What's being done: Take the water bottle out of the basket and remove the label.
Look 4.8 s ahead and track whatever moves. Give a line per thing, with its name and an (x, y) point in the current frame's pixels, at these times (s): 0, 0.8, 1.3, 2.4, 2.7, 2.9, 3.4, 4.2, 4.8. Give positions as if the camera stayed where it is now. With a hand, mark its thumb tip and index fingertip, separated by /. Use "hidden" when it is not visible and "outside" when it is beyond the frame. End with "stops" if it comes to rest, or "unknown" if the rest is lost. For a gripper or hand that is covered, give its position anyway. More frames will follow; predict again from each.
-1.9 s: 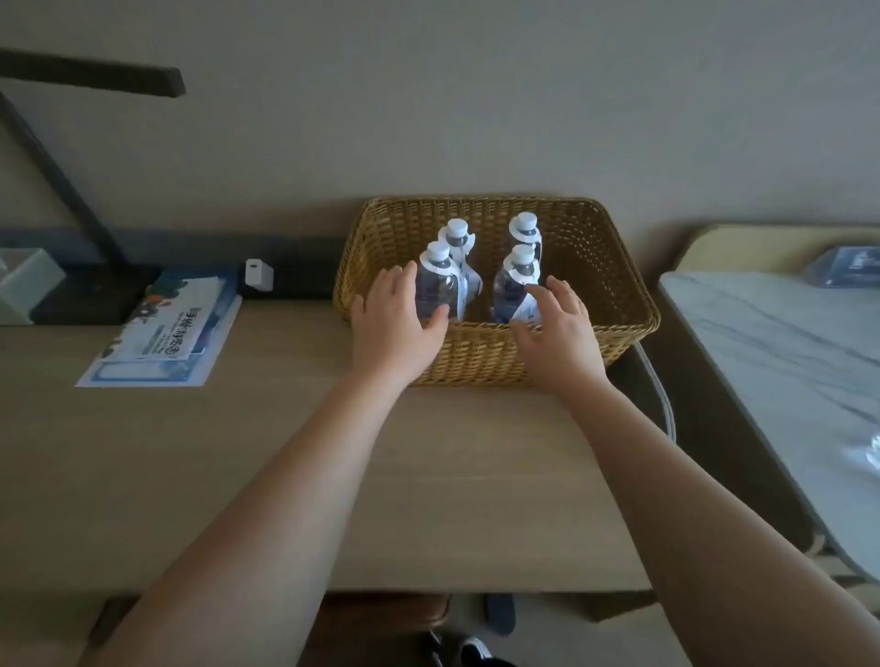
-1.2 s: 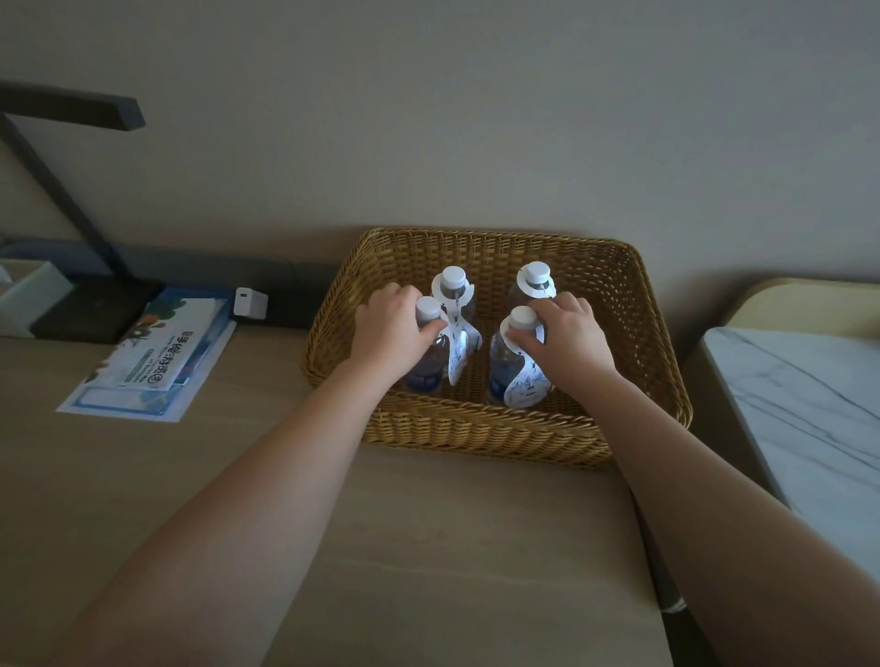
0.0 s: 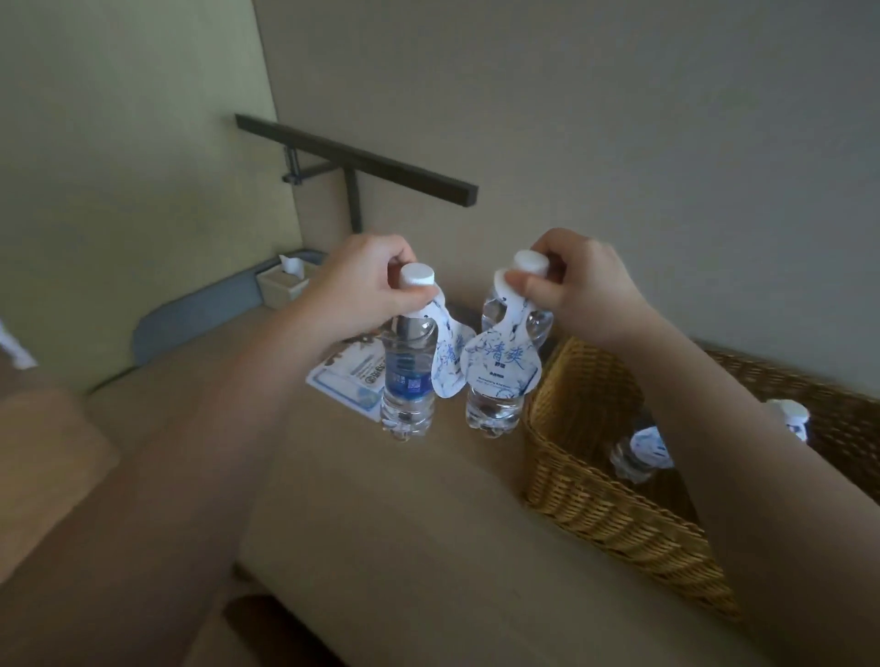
clear water bottle with blue label: (410, 360) (302, 439) stops
clear water bottle with blue label: (509, 351) (364, 422) (367, 434) stops
clear water bottle with blue label: (641, 451) (641, 451) (641, 451) (660, 426) (661, 424) (655, 416) (567, 346) (393, 461) (418, 485)
clear water bottle with blue label: (784, 419) (784, 419) (784, 419) (786, 436) (792, 433) (799, 429) (722, 344) (443, 480) (461, 512)
white and blue paper neck tag: (447, 351) (322, 431) (321, 440) stops
white and blue paper neck tag: (502, 352) (359, 430) (365, 426) stops
white and blue paper neck tag: (652, 446) (652, 446) (652, 446) (660, 436) (659, 439) (658, 427) (575, 356) (397, 475) (412, 504)
white and blue paper neck tag: (797, 430) hidden hidden (794, 459) (802, 470) (803, 461) (725, 356) (488, 473) (496, 526)
left hand: (434, 296)/(416, 286) (311, 407)/(300, 391) (363, 373)/(355, 344) (705, 392)/(683, 370) (703, 394)/(679, 379) (693, 376)/(669, 364) (601, 281)/(569, 277) (418, 413)/(392, 403) (436, 448)/(419, 438)
right hand: (508, 275)/(530, 272) (350, 382)/(368, 374) (398, 361)/(404, 340) (776, 407)/(790, 396) (765, 404)/(787, 407) (758, 393)/(781, 395) (676, 281)/(698, 277) (439, 403)/(459, 390) (465, 453)/(491, 444)

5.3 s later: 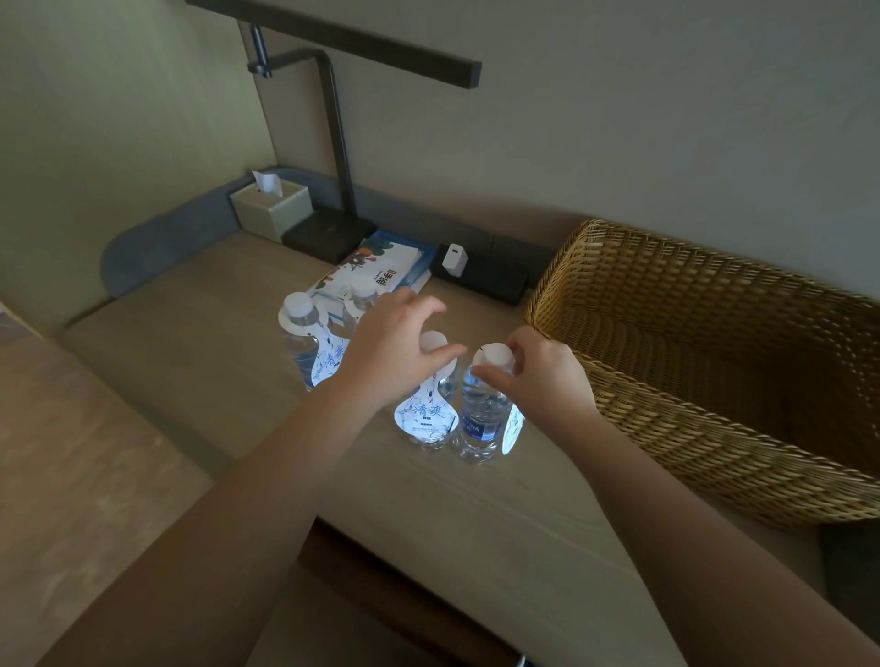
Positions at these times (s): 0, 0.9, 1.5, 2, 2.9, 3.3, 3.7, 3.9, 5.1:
clear water bottle with blue label: (484, 404) (501, 404) (590, 460) (588, 468) stops
white and blue paper neck tag: (512, 425) (513, 434) (614, 492) (629, 494) (695, 588) (702, 591) (789, 624) (796, 625) (773, 635)
left hand: (463, 344)/(444, 305) (498, 421)/(492, 370) (586, 483)/(579, 425) (593, 473)/(587, 417) (601, 482)/(585, 434) (606, 486)/(593, 442) (610, 486)/(590, 436) (611, 486)/(590, 435) (412, 382)/(398, 347)
right hand: (476, 364)/(508, 349) (522, 414)/(518, 371) (620, 456)/(624, 430) (641, 495)/(640, 500) (710, 582)/(727, 576) (675, 640)/(682, 596) (746, 654)/(759, 622) (756, 657)/(768, 620) (445, 410)/(461, 367)

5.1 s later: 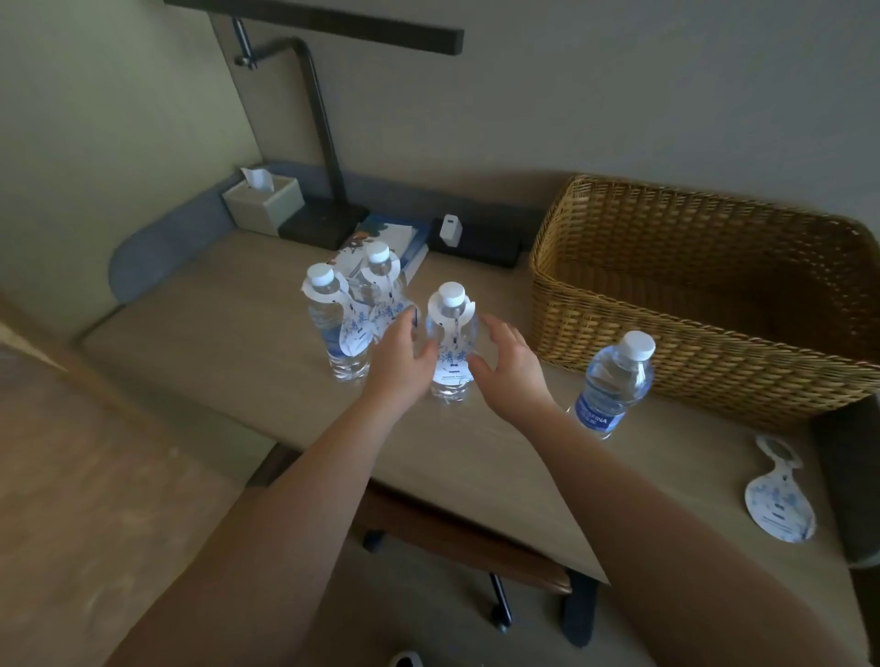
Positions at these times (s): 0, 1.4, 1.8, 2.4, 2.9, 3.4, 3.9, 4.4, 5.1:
clear water bottle with blue label: (388, 296) (388, 296) (388, 296) (388, 296) (388, 296) (388, 296) (388, 296) (388, 296) (393, 320)
clear water bottle with blue label: (451, 344) (470, 354) (493, 360) (541, 372) (543, 374) stops
white and blue paper neck tag: (353, 323) (353, 323) (353, 323) (353, 323) (353, 323) (353, 323) (353, 323) (355, 321) (334, 328)
white and blue paper neck tag: (389, 303) (389, 303) (389, 303) (389, 303) (389, 303) (389, 303) (389, 303) (389, 303) (395, 321)
white and blue paper neck tag: (450, 358) (508, 321) (652, 347) (760, 479) (764, 491) (778, 499) stops
left hand: (437, 332)/(418, 305) (488, 358)/(470, 314) (517, 364)/(491, 322) (561, 380)/(539, 333) (564, 380)/(539, 334) (570, 383)/(535, 326) (428, 372)/(416, 343) (342, 327)/(310, 292) (334, 325)/(308, 289)
right hand: (470, 353)/(478, 315) (527, 324)/(528, 323) (680, 352)/(680, 349) (799, 491)/(802, 494) (738, 517)/(756, 497) (683, 491)/(699, 461) (476, 415)/(478, 383) (379, 303)/(417, 274) (373, 310)/(399, 294)

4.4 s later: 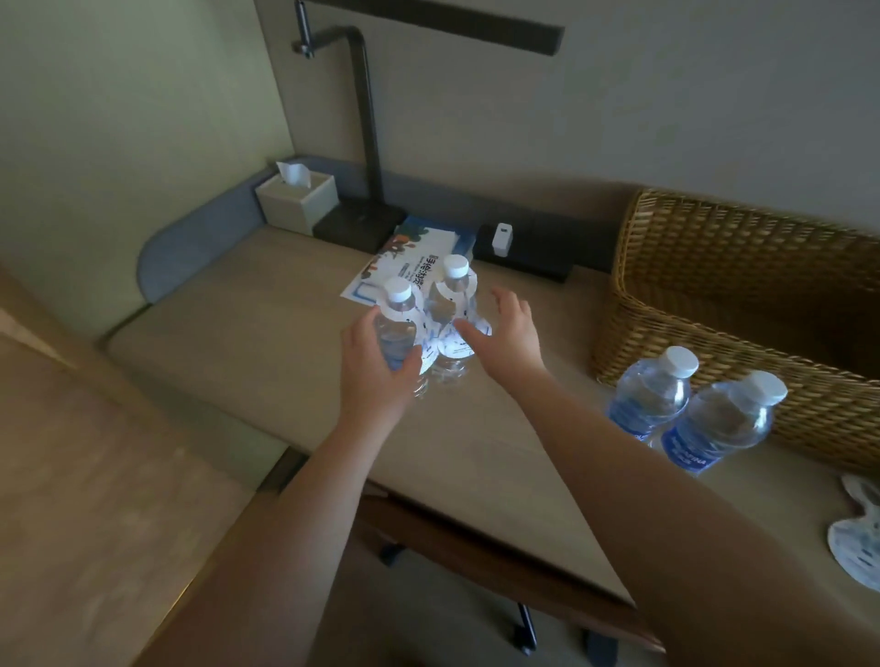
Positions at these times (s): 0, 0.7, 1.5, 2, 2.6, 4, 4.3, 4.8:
clear water bottle with blue label: (454, 314) (466, 340) (508, 399) (536, 409) (569, 414) (589, 420) (578, 423) (578, 423)
white and blue paper neck tag: (425, 340) (401, 346) stops
white and blue paper neck tag: (462, 327) (474, 344) (514, 408) (564, 390) (786, 430) (870, 543) (864, 549) (864, 549)
left hand: (419, 348)/(384, 308) (409, 345)/(381, 305) (511, 399)/(520, 350) (557, 419)/(539, 352) (597, 419)/(567, 375) (621, 418)/(578, 372) (601, 433)/(540, 382) (386, 366)/(387, 356)
right hand: (455, 322)/(491, 291) (449, 329)/(475, 313) (526, 416)/(535, 397) (592, 384)/(587, 383) (835, 444)/(830, 437) (850, 577)/(855, 549) (710, 544)/(705, 511) (448, 403)/(445, 376)

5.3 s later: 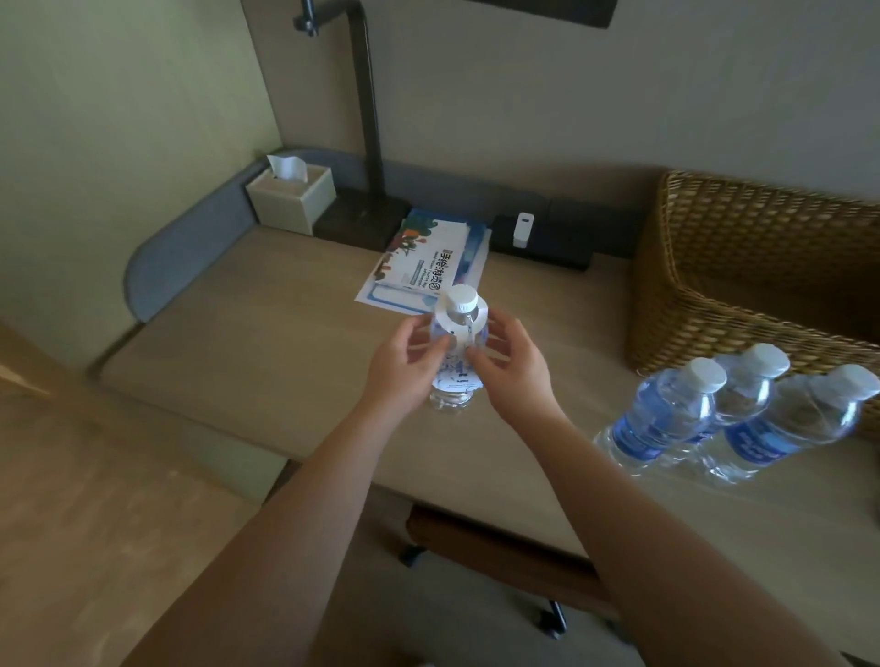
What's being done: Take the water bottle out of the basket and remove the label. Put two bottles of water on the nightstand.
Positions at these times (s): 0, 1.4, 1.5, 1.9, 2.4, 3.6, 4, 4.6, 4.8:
clear water bottle with blue label: (457, 349) (560, 400) (564, 401) (582, 402) (572, 400) (585, 404) (588, 422) (628, 483) (705, 518)
clear water bottle with blue label: (784, 424) (784, 424) (784, 424) (784, 424) (784, 424) (790, 427) (793, 452) (790, 538) outside
white and blue paper neck tag: (459, 360) (652, 380) (687, 390) outside outside stops
left hand: (449, 332)/(440, 318) (605, 412)/(563, 360) (613, 409)/(572, 357) (634, 403)/(592, 367) (626, 400)/(581, 365) (666, 424)/(596, 352) (661, 441)/(611, 390) (688, 518)/(662, 448) (777, 567)/(757, 489)
right hand: (467, 347)/(477, 314) (683, 346)/(681, 338) (723, 355)/(722, 345) outside outside (769, 420)/(805, 374) (769, 438)/(824, 411) (761, 510)/(840, 504) (861, 569)/outside

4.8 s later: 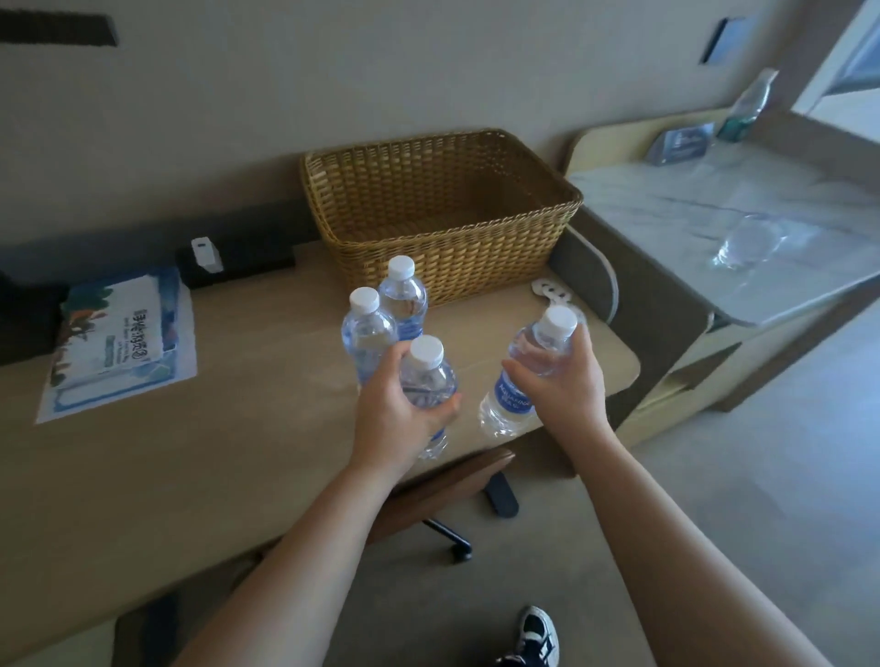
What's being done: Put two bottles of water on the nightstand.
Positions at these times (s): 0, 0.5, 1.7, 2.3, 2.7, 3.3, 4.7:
clear water bottle with blue label: (428, 396) (765, 414) outside outside outside outside outside
clear water bottle with blue label: (529, 373) outside outside outside outside outside hidden
left hand: (460, 396)/(427, 356) (819, 428)/(789, 372) outside outside outside outside unknown
right hand: (500, 364)/(541, 327) outside outside outside outside outside unknown

